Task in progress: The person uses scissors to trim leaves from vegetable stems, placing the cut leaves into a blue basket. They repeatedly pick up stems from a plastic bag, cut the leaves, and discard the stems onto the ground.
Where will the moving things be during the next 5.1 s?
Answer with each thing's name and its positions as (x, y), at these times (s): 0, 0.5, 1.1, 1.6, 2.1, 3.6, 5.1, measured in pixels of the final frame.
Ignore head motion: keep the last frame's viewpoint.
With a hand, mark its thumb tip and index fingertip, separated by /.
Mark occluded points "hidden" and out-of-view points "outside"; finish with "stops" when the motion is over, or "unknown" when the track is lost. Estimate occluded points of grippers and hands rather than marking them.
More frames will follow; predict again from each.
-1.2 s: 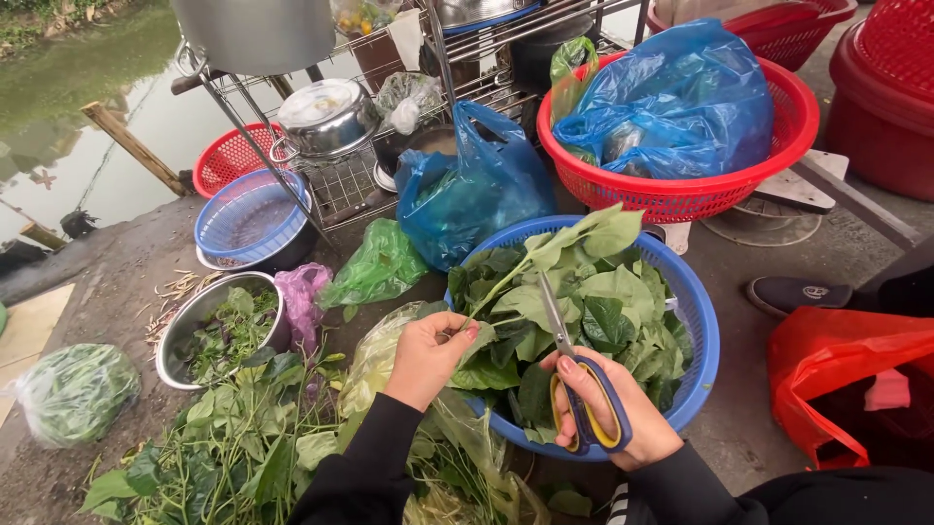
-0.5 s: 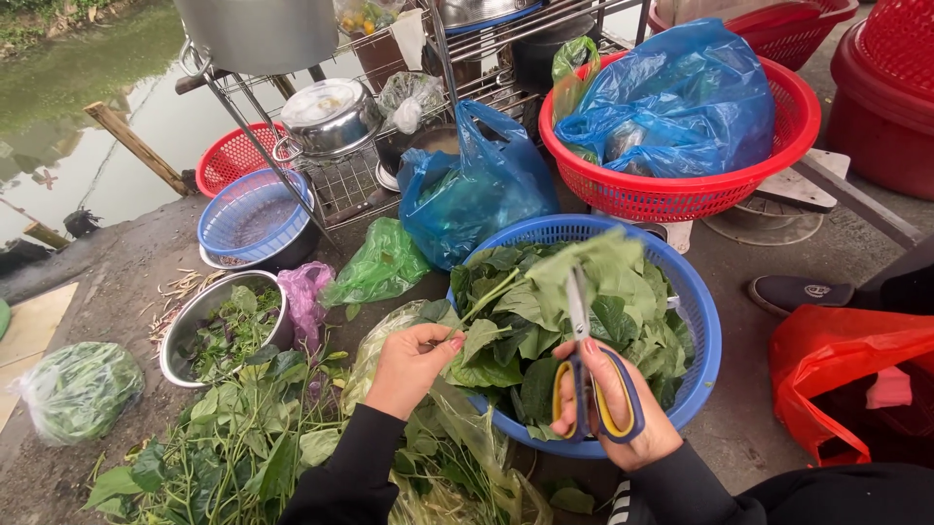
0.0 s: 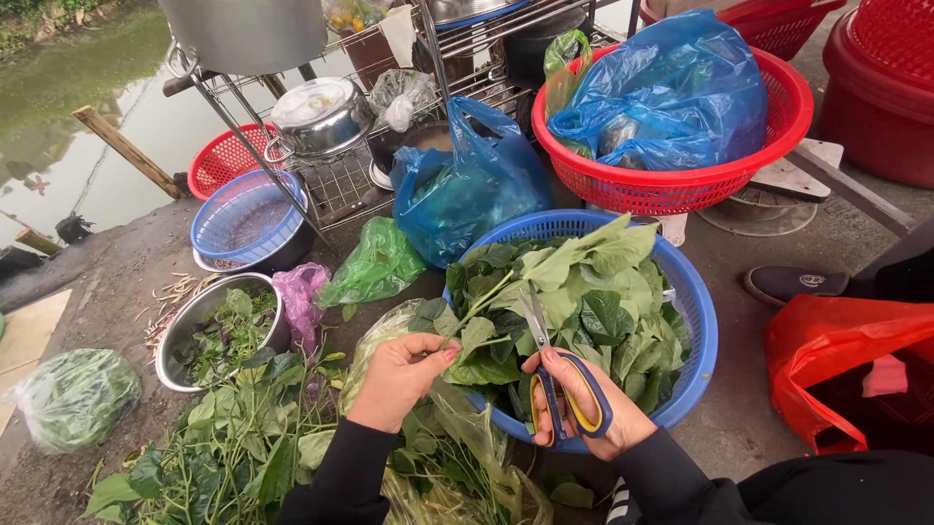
scissors with blue and yellow handles: (555, 370) (546, 384) (563, 365) (569, 362) (541, 379) (573, 349) (590, 341)
leafy green vegetable stem: (522, 277) (496, 301) (477, 297) (473, 296) (467, 304) (458, 312) hidden
left hand: (455, 352)/(457, 350) (434, 361)/(435, 354) (391, 345)/(389, 347) (393, 354)/(394, 351) (389, 355)/(391, 350) (355, 356)/(359, 348) (329, 471)/(319, 406)
right hand: (543, 350)/(526, 374) (519, 378)/(530, 394) (537, 354)/(549, 372) (544, 351)/(545, 367) (533, 362)/(515, 388) (550, 336)/(545, 356) (584, 377)/(597, 335)

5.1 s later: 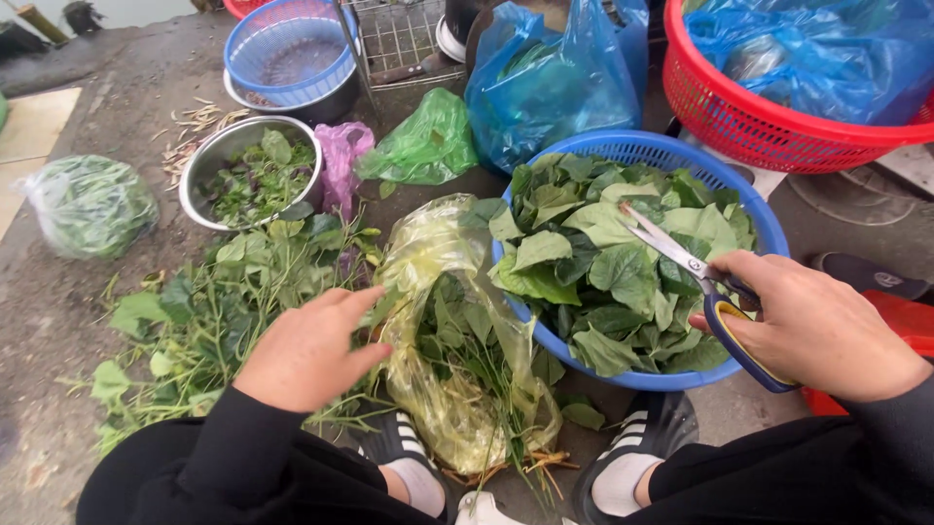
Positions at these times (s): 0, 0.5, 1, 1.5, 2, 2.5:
scissors with blue and yellow handles: (708, 289) (654, 273) (654, 277) (660, 290) (638, 264) (597, 267)
left hand: (397, 352)/(388, 282) (473, 338)/(477, 280) (602, 217)/(587, 222) (617, 206)/(626, 215) (401, 236)/(382, 191) (445, 254)/(436, 213)
right hand: (693, 325)/(714, 284) (650, 291)/(668, 271) (672, 295)/(674, 281) (676, 307)/(681, 291) (651, 281)/(657, 267) (612, 290)/(608, 258)

